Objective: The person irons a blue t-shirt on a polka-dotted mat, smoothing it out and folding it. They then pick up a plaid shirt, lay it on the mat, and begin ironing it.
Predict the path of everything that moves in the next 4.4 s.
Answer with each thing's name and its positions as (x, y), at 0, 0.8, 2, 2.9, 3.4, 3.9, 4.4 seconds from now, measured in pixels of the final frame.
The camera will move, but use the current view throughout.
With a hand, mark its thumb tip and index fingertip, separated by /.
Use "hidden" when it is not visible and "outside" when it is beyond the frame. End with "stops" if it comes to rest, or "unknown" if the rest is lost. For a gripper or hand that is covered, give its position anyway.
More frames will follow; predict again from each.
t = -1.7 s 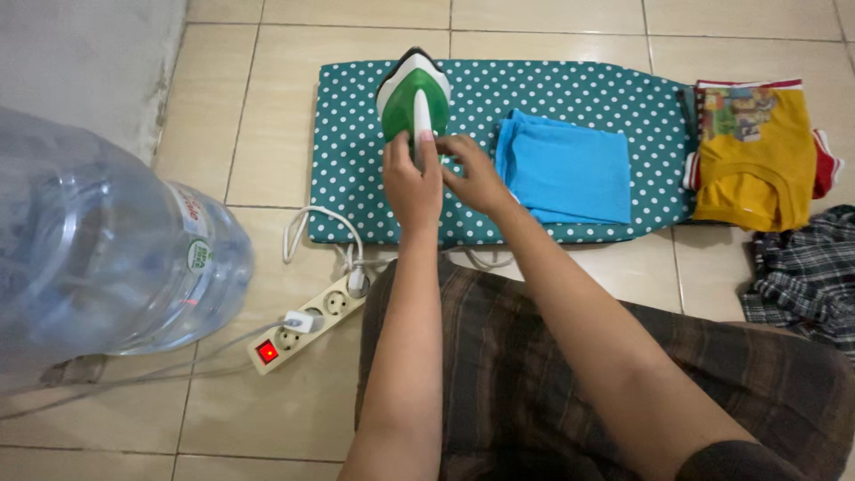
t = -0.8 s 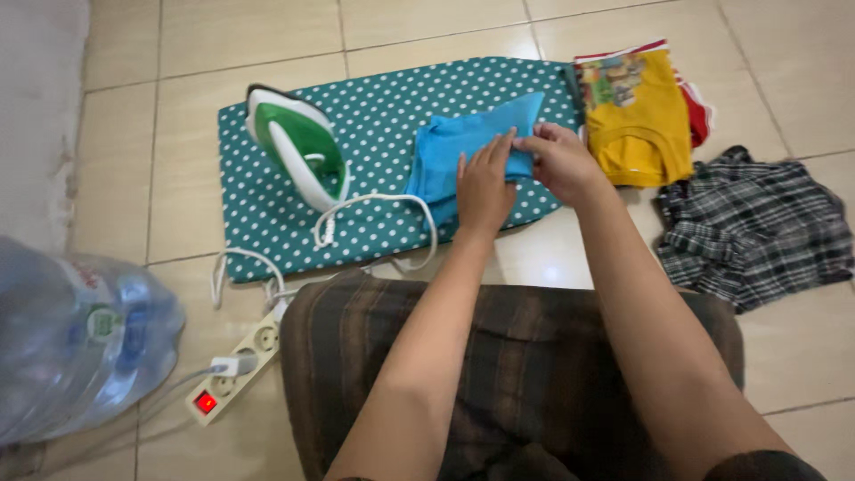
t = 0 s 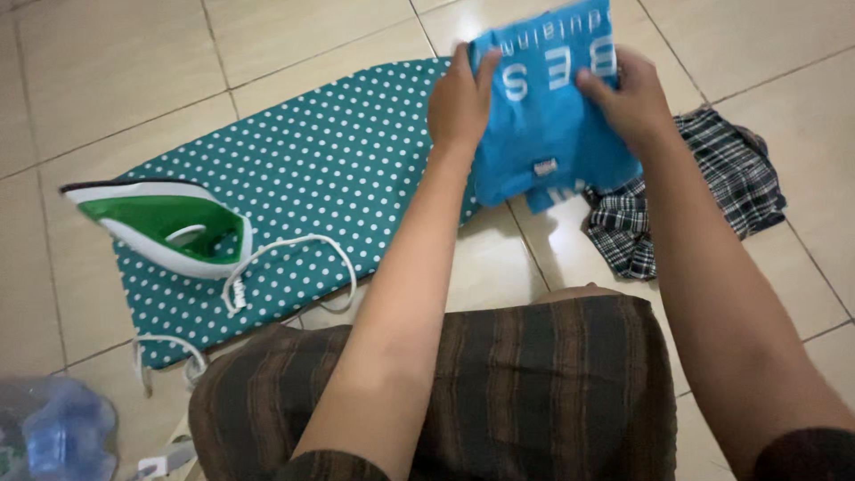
blue t-shirt: (548, 107) (549, 94) (562, 154) stops
black and white plaid shirt: (708, 187) (708, 187) (691, 181) (524, 151) (425, 209) (418, 190) (423, 167)
left hand: (494, 59)/(465, 50) (545, 136)/(534, 96) (640, 204)/(616, 152) (464, 129)/(454, 119) (417, 170)/(402, 146) (327, 147)/(321, 132) (271, 163)/(281, 136)
right hand: (578, 75)/(585, 58) (622, 148)/(656, 134) (692, 145)/(702, 128) (593, 101)/(590, 85) (440, 199)/(429, 171) (496, 195)/(489, 160) (511, 163)/(496, 112)

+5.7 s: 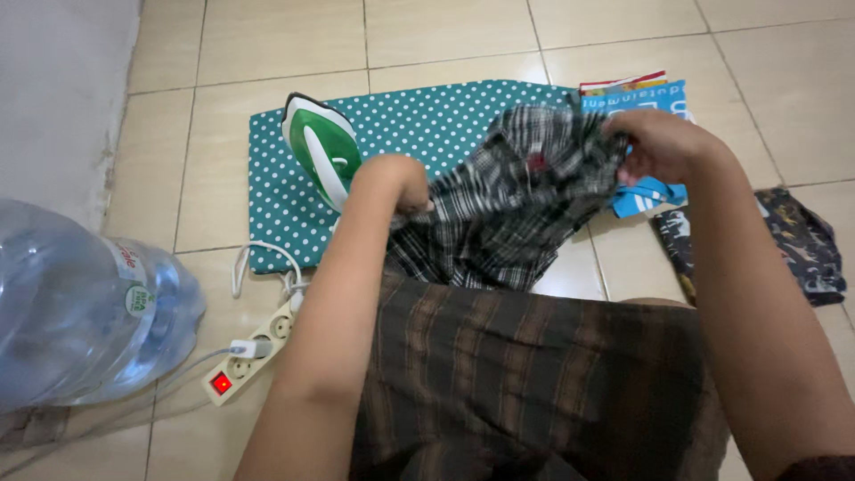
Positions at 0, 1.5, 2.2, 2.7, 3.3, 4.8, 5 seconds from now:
green and white iron: (322, 150) (279, 133) (259, 156) stops
black and white plaid shirt: (508, 200) (476, 159) (479, 168) (491, 172) (490, 167) (496, 157) (481, 172)
left hand: (416, 197)/(411, 194) (287, 166)/(267, 161) (428, 169)/(391, 169) (372, 155)/(369, 162) (405, 123)/(385, 109) (445, 192)/(420, 188) (411, 191)/(410, 191)
right hand: (608, 122)/(601, 135) (295, 194)/(294, 180) (548, 151)/(558, 144) (574, 143)/(579, 155) (518, 158)/(536, 126) (465, 201)/(468, 170) (441, 206)/(439, 185)

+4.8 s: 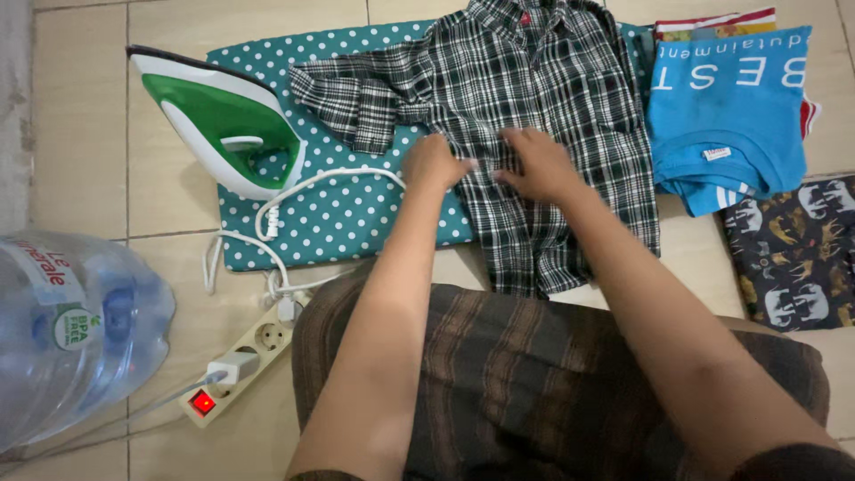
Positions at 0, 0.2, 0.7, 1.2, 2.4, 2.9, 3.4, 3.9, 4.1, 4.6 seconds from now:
green and white iron: (224, 126) (224, 126) (224, 126) (224, 126) (224, 126) (224, 126) (254, 112) (287, 84) (373, 91) (539, 112)
black and white plaid shirt: (545, 127) (522, 144) (513, 161) (524, 157) (530, 162) (531, 164) (516, 165) (516, 165) (516, 165) (498, 172)
left hand: (472, 163)/(439, 155) (427, 155)/(425, 153) (419, 110)/(401, 84) (468, 162)/(429, 87) (464, 157)/(422, 90) (458, 146)/(420, 90) (241, 146)/(205, 139) (204, 132)/(192, 101) (228, 122)/(221, 111) (349, 143)/(339, 127)
right hand: (497, 178)/(503, 136) (469, 188)/(465, 156) (600, 88)/(608, 81) (629, 66)/(632, 74) (697, 59)/(733, 41) (768, 56)/(827, 6) (301, 193)/(295, 157) (270, 128)/(277, 98) (361, 63)/(367, 47) (541, 70)/(550, 78)

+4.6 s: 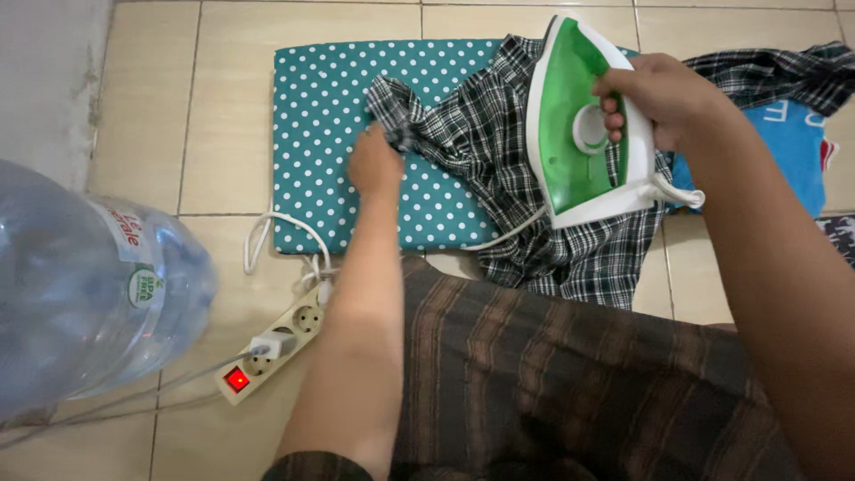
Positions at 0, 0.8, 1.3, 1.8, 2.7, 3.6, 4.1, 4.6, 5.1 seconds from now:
green and white iron: (588, 127) (595, 131) (576, 165) (564, 181) (586, 192) (500, 158) (471, 137) (464, 129) (463, 117)
black and white plaid shirt: (541, 180) (533, 165) (498, 153) (499, 159) (504, 149) (541, 158) (514, 149) stops
left hand: (389, 144)/(381, 128) (457, 145)/(443, 155) (429, 151)/(395, 128) (403, 141)/(376, 130) (396, 115)/(371, 117) (235, 102)/(239, 113) (372, 128)/(364, 108) (319, 126)/(304, 109) (315, 127)/(305, 109)
right hand: (597, 88)/(604, 96) (606, 89)/(610, 95) (572, 133)/(577, 140) (548, 138)/(567, 156) (573, 153)/(593, 169) (479, 123)/(495, 111) (453, 99)/(458, 92) (438, 90)/(436, 67) (444, 73)/(451, 51)

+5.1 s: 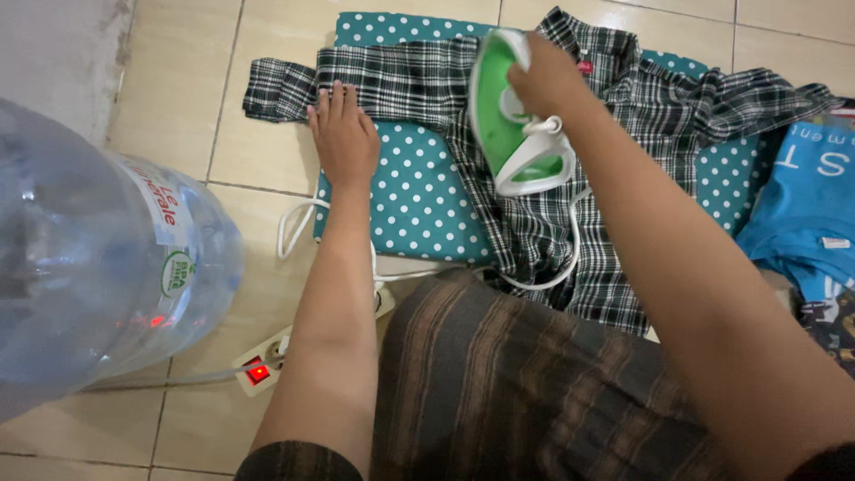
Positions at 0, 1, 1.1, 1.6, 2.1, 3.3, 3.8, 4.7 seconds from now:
green and white iron: (516, 115) (548, 126) (549, 119) (687, 185) (656, 158) (372, 120) (367, 149) (346, 157)
black and white plaid shirt: (588, 180) (588, 180) (588, 180) (588, 180) (588, 180) (588, 180) (588, 180) (572, 173)
left hand: (357, 111)/(348, 88) (455, 110)/(444, 76) (474, 122)/(465, 88) (515, 113)/(503, 75) (535, 122)/(516, 81) (400, 202)/(384, 170) (411, 222)/(378, 194) (466, 138)/(431, 102)
right hand: (513, 69)/(524, 44) (542, 80)/(554, 57) (541, 73)/(556, 53) (688, 143)/(704, 110) (660, 119)/(676, 97) (380, 189)/(389, 130) (420, 215)/(405, 173) (642, 159)/(657, 163)

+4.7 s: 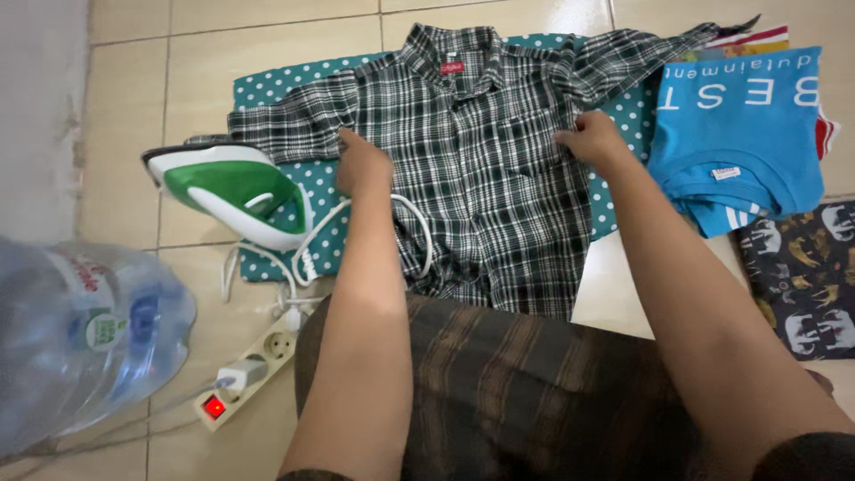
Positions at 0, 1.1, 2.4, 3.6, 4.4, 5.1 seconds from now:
green and white iron: (234, 195) (234, 195) (234, 195) (512, 173) (561, 165) (595, 196)
black and white plaid shirt: (474, 167) (472, 123) (468, 124) (458, 126) stops
left hand: (380, 156)/(340, 130) (394, 180)/(377, 188) (426, 227)/(419, 212) (345, 182)/(344, 177) (471, 177)/(453, 142) (409, 183)/(377, 176)
right hand: (555, 138)/(573, 139) (572, 165)/(598, 144) (472, 222)/(467, 213) (508, 118)/(517, 135) (556, 116)/(573, 135) (590, 149)/(616, 165)

